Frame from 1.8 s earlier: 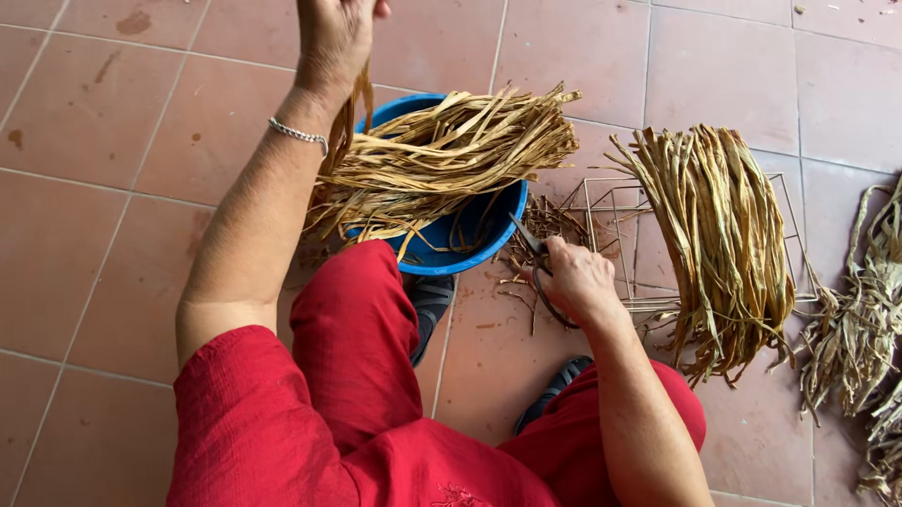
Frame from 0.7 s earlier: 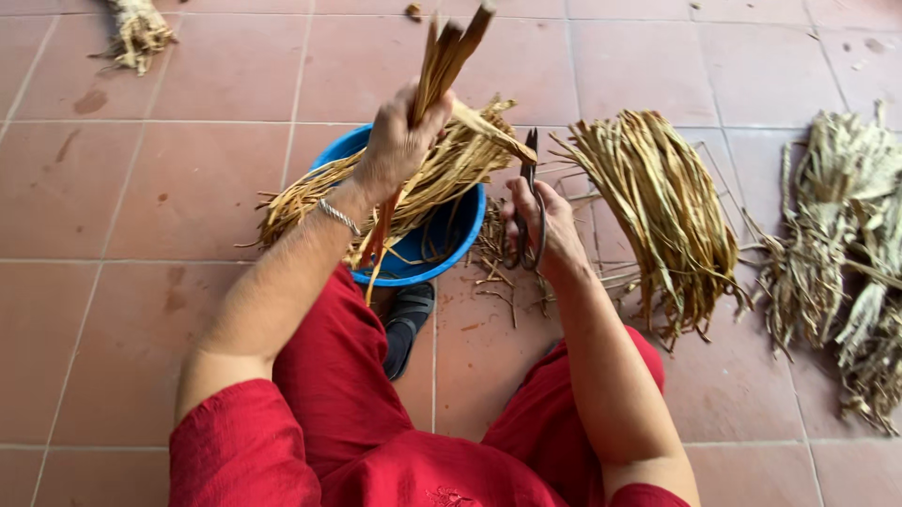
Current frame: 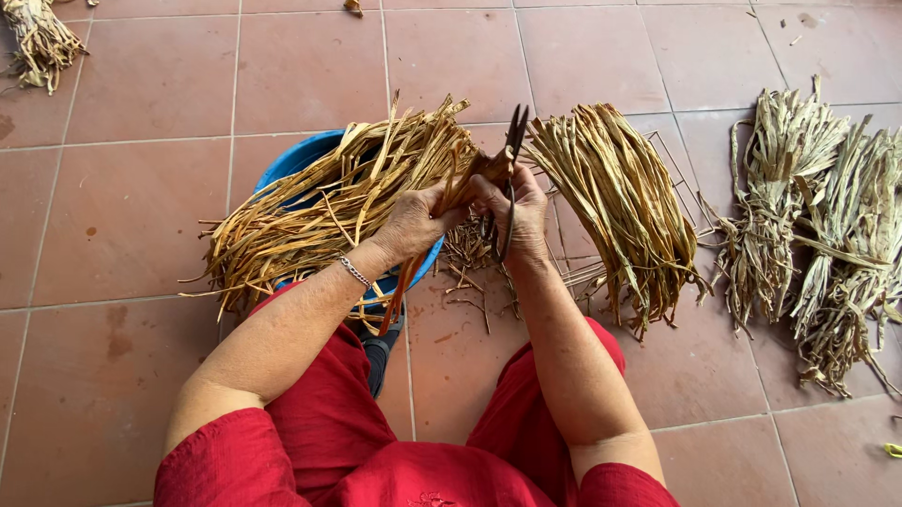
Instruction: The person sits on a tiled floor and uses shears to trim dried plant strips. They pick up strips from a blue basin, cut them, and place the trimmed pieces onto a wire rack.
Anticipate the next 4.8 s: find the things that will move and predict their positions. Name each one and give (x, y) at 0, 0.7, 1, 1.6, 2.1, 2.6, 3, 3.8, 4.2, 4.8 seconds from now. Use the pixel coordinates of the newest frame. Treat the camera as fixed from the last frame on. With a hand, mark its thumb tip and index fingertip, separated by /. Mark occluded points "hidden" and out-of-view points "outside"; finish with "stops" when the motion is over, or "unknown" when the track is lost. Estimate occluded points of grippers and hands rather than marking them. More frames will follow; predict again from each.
dark metal shears: (509, 172) (523, 178) (533, 180) (515, 185) (479, 210) (476, 212) (488, 204) (468, 218) stops
small bunch of dried plant strips: (448, 200) (459, 198) (452, 194) (426, 196) (410, 184) (407, 184) (407, 197) (406, 206) stops
left hand: (469, 215)/(471, 192) (477, 205)/(487, 167) (467, 196)/(472, 162) (452, 191)/(454, 193) (441, 191)/(437, 191) (438, 192)/(433, 193) (439, 206)/(435, 205) (433, 194)/(437, 203) (433, 196)/(436, 206) (434, 204)/(444, 196)
right hand: (478, 178)/(490, 164) (501, 177)/(509, 169) (507, 180)/(519, 166) (504, 179)/(494, 182) (479, 196)/(455, 208) (473, 195)/(457, 220) (494, 190)/(466, 213) (460, 204)/(462, 225) (457, 200)/(456, 221) (457, 200)/(455, 222)

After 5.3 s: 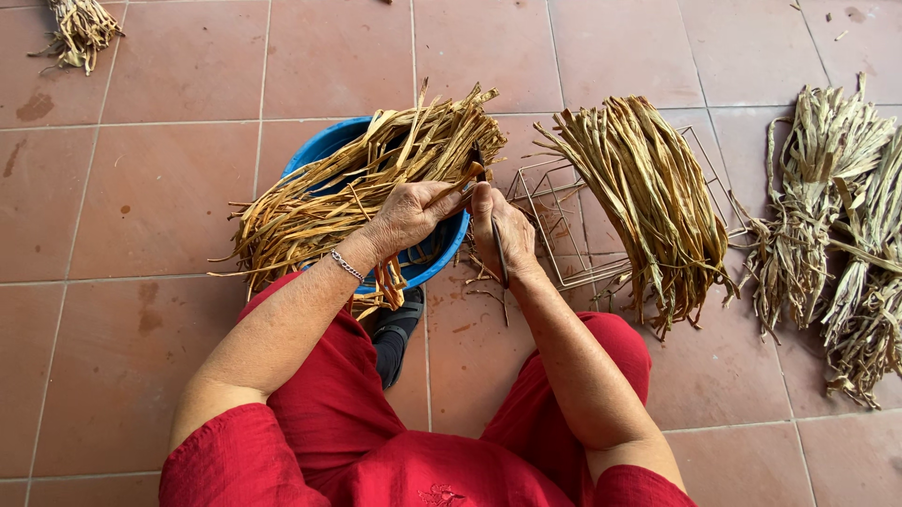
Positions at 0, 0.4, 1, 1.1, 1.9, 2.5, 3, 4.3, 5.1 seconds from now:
dark metal shears: (490, 208) (541, 176) (504, 188) (502, 188) (566, 173) (489, 180) (488, 208) (557, 173) (508, 212)
small bunch of dried plant strips: (437, 199) (420, 197) (448, 217) (453, 217) (426, 119) (389, 145) (349, 151) (444, 177) (417, 154)
left hand: (459, 196)/(466, 187) (446, 191)/(454, 182) (474, 232)/(461, 195) (477, 242)/(463, 199) (413, 128)/(421, 128) (312, 45)/(349, 76) (217, 58)/(265, 72) (467, 183)/(465, 183) (427, 157)/(430, 154)
right hand: (483, 188)/(478, 212) (528, 161)/(511, 181) (472, 195)/(477, 183) (466, 201)/(476, 181) (533, 169)/(536, 166) (463, 198)/(462, 182) (464, 238)/(465, 219) (525, 171)/(539, 166) (498, 195)/(490, 213)

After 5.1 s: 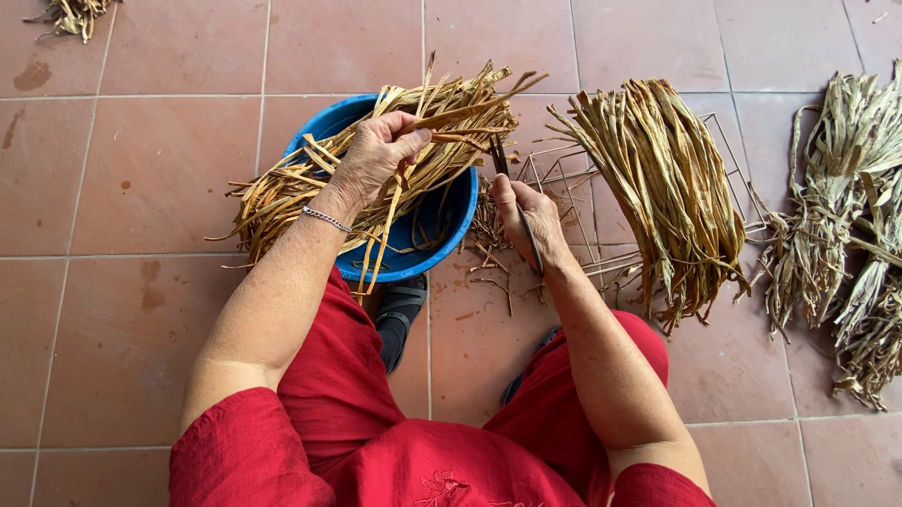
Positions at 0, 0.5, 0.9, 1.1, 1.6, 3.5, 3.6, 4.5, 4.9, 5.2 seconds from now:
dark metal shears: (512, 194) (511, 182) (520, 180) (519, 178) (543, 169) (492, 298) (498, 301) (504, 345) (490, 381) (490, 390)
small bunch of dried plant strips: (419, 131) (420, 128) (416, 135) (417, 139) (397, 122) hidden hidden (796, 143) (711, 265) (709, 271)
left hand: (429, 134)/(433, 131) (431, 134)/(434, 135) (422, 136)/(423, 145) (422, 141)/(421, 150) (407, 121)/(409, 128) unknown
right hand: (501, 176)/(493, 195) (510, 163)/(488, 192) (511, 160)/(500, 163) (512, 161)/(499, 172) (554, 157)/(510, 178) (467, 292)/(498, 298) (473, 297)/(503, 303) (481, 358)/(517, 355) (499, 363)/(500, 351) (486, 351)/(490, 332)

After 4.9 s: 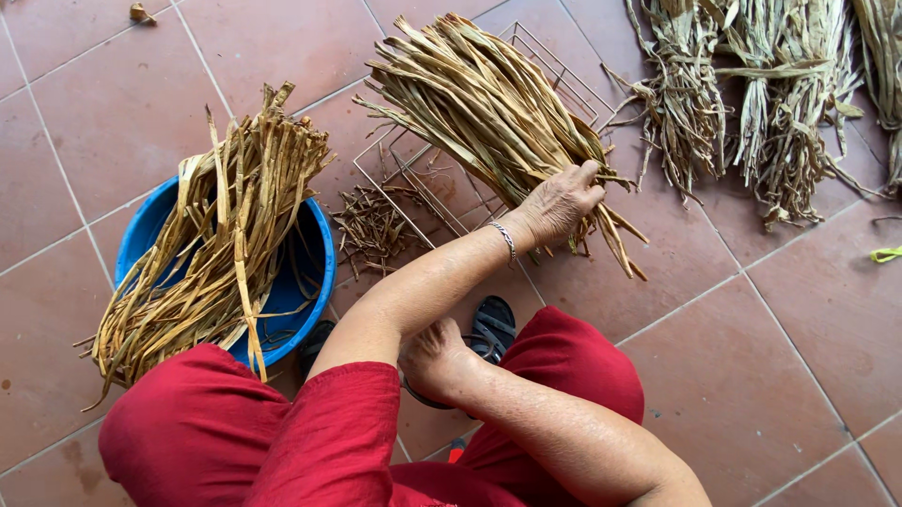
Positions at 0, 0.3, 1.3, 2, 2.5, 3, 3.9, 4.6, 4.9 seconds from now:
dark metal shears: (413, 386) (415, 396) (413, 309) (403, 310) (402, 314) (399, 309) (336, 169) (319, 186) (306, 216)
small bunch of dried plant strips: hidden hidden hidden (221, 195) (206, 179) (221, 174) (257, 245) (252, 241) (220, 243)
left hand: (582, 205)/(593, 197) (590, 213)/(601, 205) (255, 213)/(218, 194) (231, 182)/(232, 185) (221, 158)/(222, 161) (239, 165)/(238, 163) (273, 241)/(280, 239) (263, 232)/(276, 221) (242, 232)/(243, 223)
right hand: (412, 365)/(413, 351) (392, 362)/(393, 340) (419, 324)/(426, 302) (403, 334)/(414, 304) (401, 338)/(412, 309) (398, 334)/(409, 304) (296, 199)/(313, 171) (295, 190)/(299, 187) (283, 206)/(287, 211)

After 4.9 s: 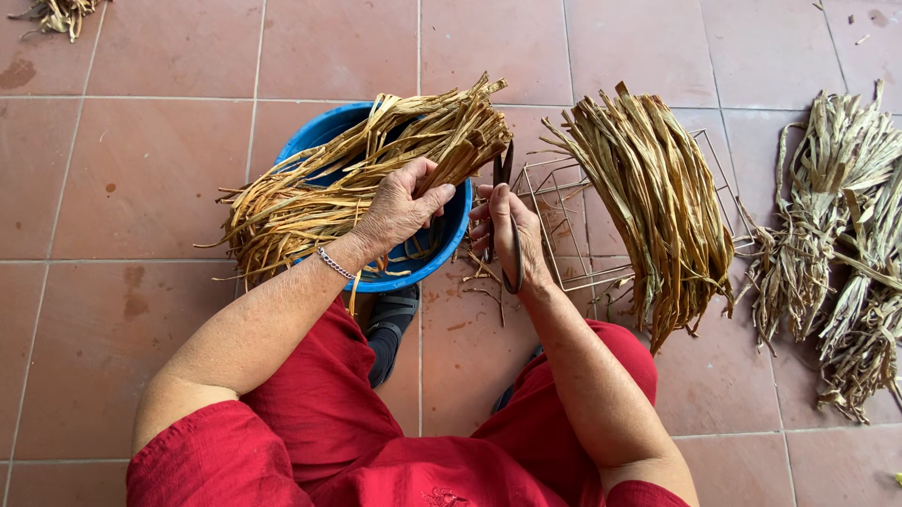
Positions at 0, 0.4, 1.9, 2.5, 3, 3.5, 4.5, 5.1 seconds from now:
dark metal shears: (503, 203) (504, 206) (519, 201) (509, 202) (505, 201) (501, 199) (618, 173) (572, 189)
small bunch of dried plant strips: (427, 187) (424, 191) (447, 212) (446, 212) (454, 214) (461, 223) (444, 177) (407, 163)
left hand: (451, 189)/(450, 182) (453, 197)/(451, 185) (453, 201)/(460, 209) (455, 205)/(460, 208) (459, 219)/(470, 211) (472, 237)/(478, 219) (401, 187)/(398, 180) (358, 122)/(361, 96)
right hand: (503, 188)/(480, 190) (507, 189)/(481, 209) (477, 205)/(498, 191) (468, 209)/(484, 193) (479, 199)/(484, 182) (467, 208)/(478, 188) (581, 163)/(596, 155) (531, 198)/(543, 189)

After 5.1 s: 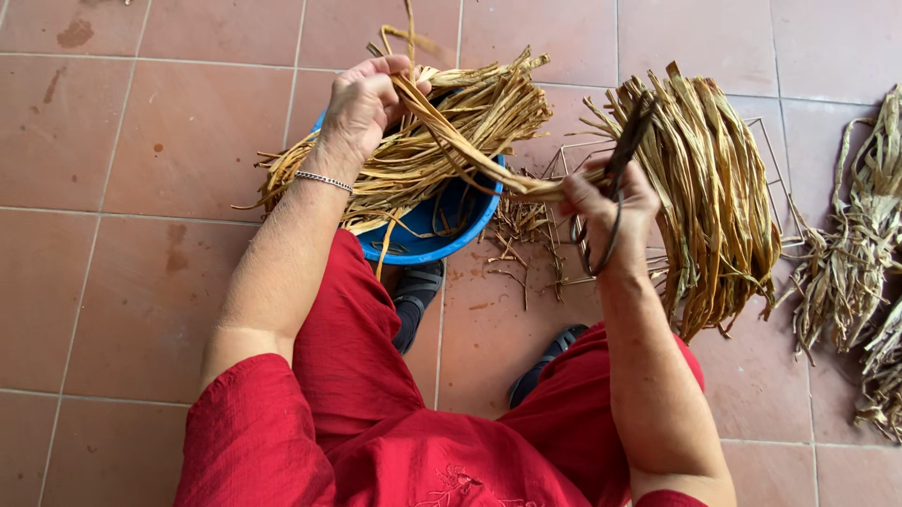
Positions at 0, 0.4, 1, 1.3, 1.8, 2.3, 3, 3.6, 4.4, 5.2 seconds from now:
dark metal shears: (616, 169) (491, 250) (519, 227) (500, 231) (518, 212) (523, 207) (521, 204) (514, 202) (536, 196) (503, 210)
small bunch of dried plant strips: (444, 134) (397, 156) (422, 123) (422, 121) (425, 122) (428, 121) (414, 113) (419, 126) (404, 119) (400, 127)
left hand: (398, 90)/(402, 64) (392, 86)/(341, 51) (451, 112)/(452, 75) (449, 113)/(451, 74) (450, 116)/(448, 72) (457, 115)/(450, 72) (444, 106)/(435, 57) (457, 132)/(449, 68) (437, 119)/(428, 66) (425, 98)/(437, 85)
right hand: (571, 177)/(585, 168) (466, 260)/(475, 246) (503, 206)/(498, 214) (493, 215)/(481, 226) (524, 192)/(493, 224) (528, 190)/(495, 208) (529, 185)/(495, 207) (526, 183)/(489, 212) (552, 171)/(513, 205) (529, 184)/(482, 215)

